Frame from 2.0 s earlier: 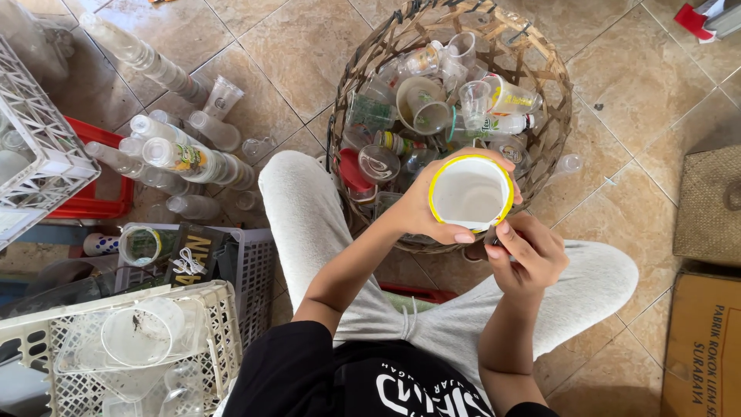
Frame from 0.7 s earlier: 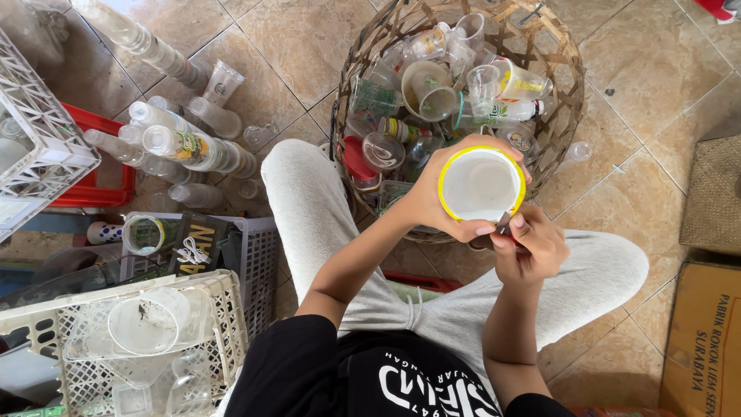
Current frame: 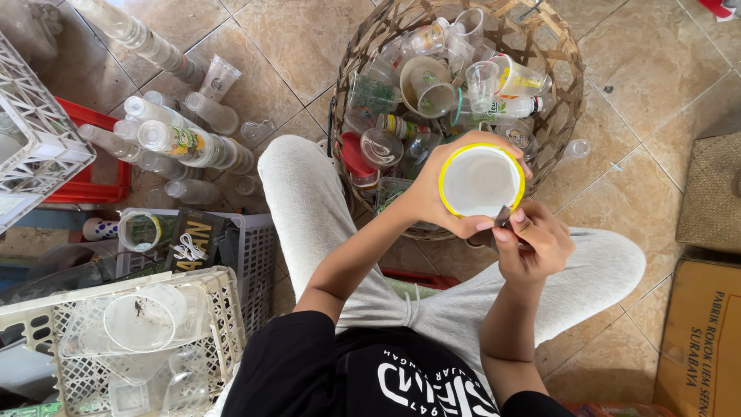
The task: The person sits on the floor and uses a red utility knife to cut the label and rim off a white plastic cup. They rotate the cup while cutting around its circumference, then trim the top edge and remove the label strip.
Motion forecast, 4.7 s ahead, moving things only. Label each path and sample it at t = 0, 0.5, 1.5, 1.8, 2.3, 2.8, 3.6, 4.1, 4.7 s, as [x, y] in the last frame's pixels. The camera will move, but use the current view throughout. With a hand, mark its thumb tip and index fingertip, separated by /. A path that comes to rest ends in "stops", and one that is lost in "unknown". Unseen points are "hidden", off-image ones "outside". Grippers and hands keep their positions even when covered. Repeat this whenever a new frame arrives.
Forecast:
white plastic cup with yellow label: [480, 182] [480, 182] [463, 158] [417, 124] [407, 117] [418, 122] [437, 148] [456, 167] [459, 168]
red utility knife: [514, 231] [518, 227] [534, 222] [503, 198] [476, 198] [476, 197] [515, 212] stops
left hand: [495, 234]/[516, 158] [494, 226]/[511, 157] [476, 198]/[485, 124] [442, 159]/[432, 88] [433, 151]/[418, 84] [443, 155]/[430, 90] [460, 181]/[456, 115] [476, 192]/[480, 132] [480, 196]/[485, 133]
right hand: [497, 230]/[508, 215] [499, 223]/[509, 210] [512, 213]/[518, 199] [467, 193]/[477, 178] [443, 188]/[450, 192] [440, 197]/[452, 184] [487, 206]/[495, 192] [489, 202]/[499, 191] [492, 203]/[500, 193]

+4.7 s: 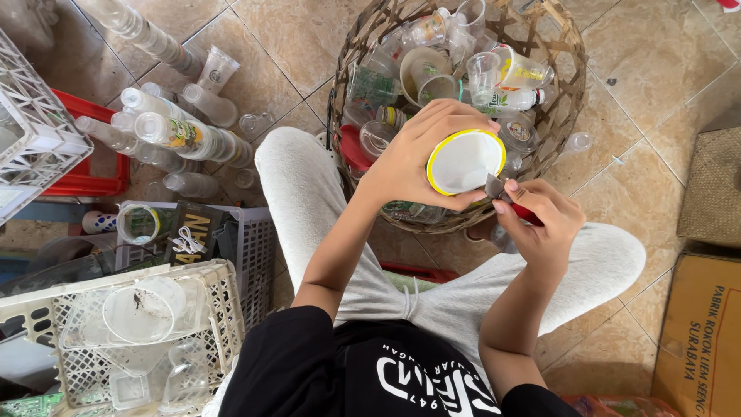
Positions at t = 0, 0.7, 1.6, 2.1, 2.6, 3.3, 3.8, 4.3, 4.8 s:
white plastic cup with yellow label: [464, 162] [464, 164] [469, 164] [471, 167] [470, 169] [479, 166] [470, 145] [476, 169] [480, 175]
red utility knife: [523, 211] [519, 210] [525, 210] [533, 210] [533, 209] [535, 208] [540, 206] [526, 215] [520, 215]
left hand: [485, 191]/[492, 127] [486, 192]/[493, 131] [490, 194]/[499, 133] [485, 207]/[498, 135] [485, 217]/[476, 125] [480, 221]/[492, 124] [472, 200]/[478, 104] [488, 228]/[510, 133] [492, 232]/[510, 149]
right hand: [497, 197]/[505, 187] [495, 196]/[504, 185] [499, 196]/[513, 185] [504, 202]/[519, 188] [507, 203]/[525, 191] [513, 201]/[529, 189] [515, 194]/[530, 183] [500, 208]/[517, 193] [491, 206]/[499, 192]

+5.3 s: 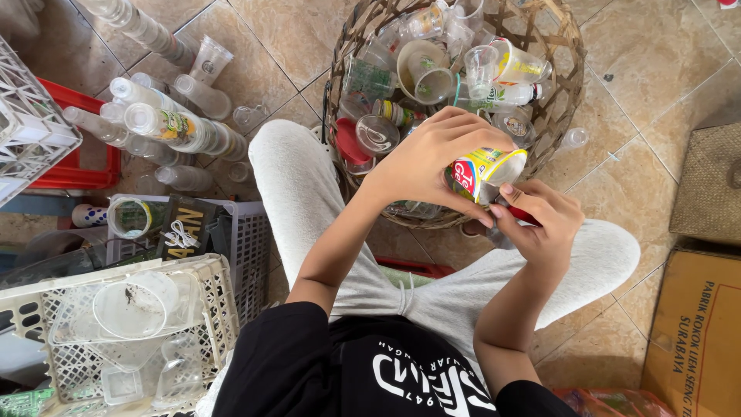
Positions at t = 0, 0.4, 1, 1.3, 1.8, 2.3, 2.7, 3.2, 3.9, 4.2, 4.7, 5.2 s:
white plastic cup with yellow label: [482, 173] [482, 172] [484, 176] [484, 175] [482, 176] [484, 179] [486, 179] [489, 178] [485, 170] [481, 158] [476, 157] [516, 139]
red utility knife: [521, 212] [519, 211] [524, 212] [521, 211] [518, 214] [522, 212] [525, 215] [528, 214] [531, 203] [540, 198] [556, 187] [550, 186]
left hand: [493, 229]/[515, 147] [494, 228]/[514, 147] [497, 233]/[518, 151] [496, 231]/[517, 148] [492, 235]/[515, 152] [488, 235]/[512, 157] [490, 234]/[511, 159] [492, 236]/[515, 157] [480, 233]/[515, 142] [488, 187]/[511, 124] [471, 169]/[489, 131] [415, 79]/[479, 84]
right hand: [492, 200]/[500, 186] [491, 199]/[500, 184] [496, 199]/[507, 185] [494, 198]/[505, 185] [493, 204]/[503, 190] [493, 204]/[509, 193] [494, 205]/[511, 195] [495, 202]/[513, 193] [499, 187]/[515, 180] [519, 188]/[526, 176] [545, 162]/[591, 127] [549, 162]/[561, 150]

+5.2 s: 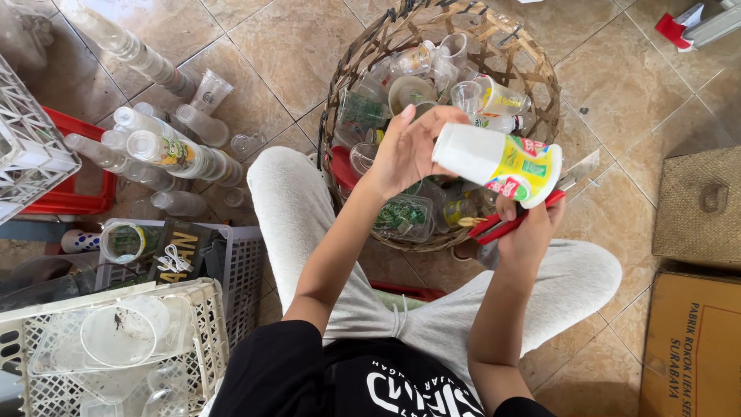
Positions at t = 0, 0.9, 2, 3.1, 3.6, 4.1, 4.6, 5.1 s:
white plastic cup with yellow label: [498, 162] [449, 148] [398, 137] [397, 141] [407, 138] [408, 142] [410, 145] [412, 138]
red utility knife: [533, 206] [503, 196] [453, 214] [470, 202] [469, 198] [483, 192] [475, 196] [478, 191]
left hand: [405, 108]/[462, 113] [423, 119]/[452, 114] [370, 113]/[389, 93] [374, 118]/[388, 100] [381, 105]/[397, 98] [386, 111]/[397, 104] [386, 114]/[398, 109] [397, 105]/[409, 105]
right hand: [530, 184]/[540, 173] [490, 170]/[505, 169] [434, 211]/[427, 190] [437, 201]/[434, 185] [439, 194]/[434, 183] [459, 178]/[454, 171] [447, 193]/[444, 182] [449, 187]/[446, 172]

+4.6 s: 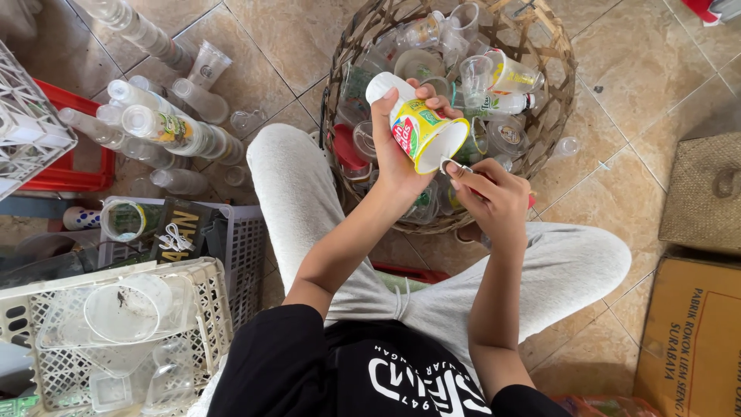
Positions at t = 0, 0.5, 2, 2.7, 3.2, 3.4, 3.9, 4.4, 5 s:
white plastic cup with yellow label: [418, 125] [421, 118] [430, 126] [419, 113] [445, 132] [444, 146] [450, 177] [457, 182] [453, 169]
red utility knife: [484, 181] [487, 175] [484, 176] [510, 185] [544, 185] [543, 186] [542, 184] [544, 185] [539, 180]
left hand: [393, 92]/[406, 85] [406, 82]/[418, 82] [403, 88]/[423, 88] [406, 86]/[415, 74] [466, 143]/[471, 102] [463, 168]/[473, 131] [450, 208]/[481, 175] [460, 213]/[496, 184] [453, 201]/[502, 150]
right hand: [454, 177]/[452, 165] [457, 170]/[454, 155] [462, 167]/[455, 160] [487, 171]/[490, 165] [521, 172]/[527, 162] [520, 172]/[527, 161] [521, 169]/[528, 158] [521, 167]/[528, 154] [517, 165]/[524, 154]

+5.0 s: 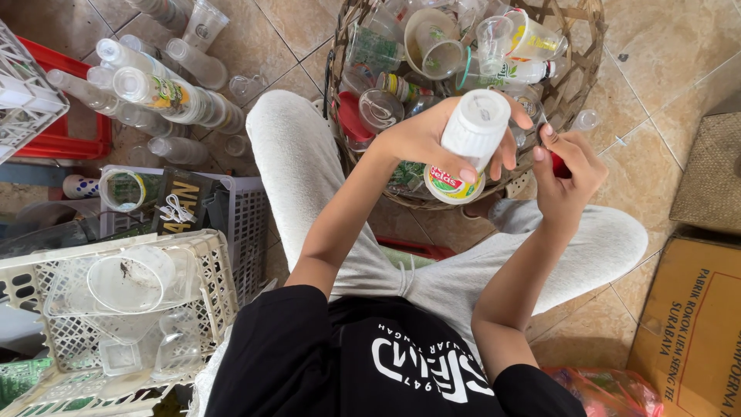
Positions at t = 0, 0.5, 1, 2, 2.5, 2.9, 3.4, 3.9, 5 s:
white plastic cup with yellow label: [469, 146] [460, 87] [494, 84] [437, 97] [435, 99] [424, 95] [442, 105] [471, 72] [458, 101]
red utility knife: [557, 160] [550, 160] [520, 167] [486, 184] [480, 177] [523, 177] [493, 172] [524, 189] [516, 166]
left hand: [467, 181]/[524, 126] [457, 70]/[487, 37] [466, 86]/[498, 72] [409, 71]/[450, 44] [410, 70]/[433, 58] [391, 61]/[419, 47] [420, 76]/[445, 69] [441, 62]/[489, 50] [450, 69]/[484, 71]
right hand: [534, 143]/[542, 131] [526, 144]/[534, 132] [502, 157]/[502, 140] [467, 173]/[459, 160] [464, 161]/[456, 152] [506, 162]/[505, 152] [470, 166]/[469, 153] [508, 177]/[507, 164] [487, 160]/[482, 150]

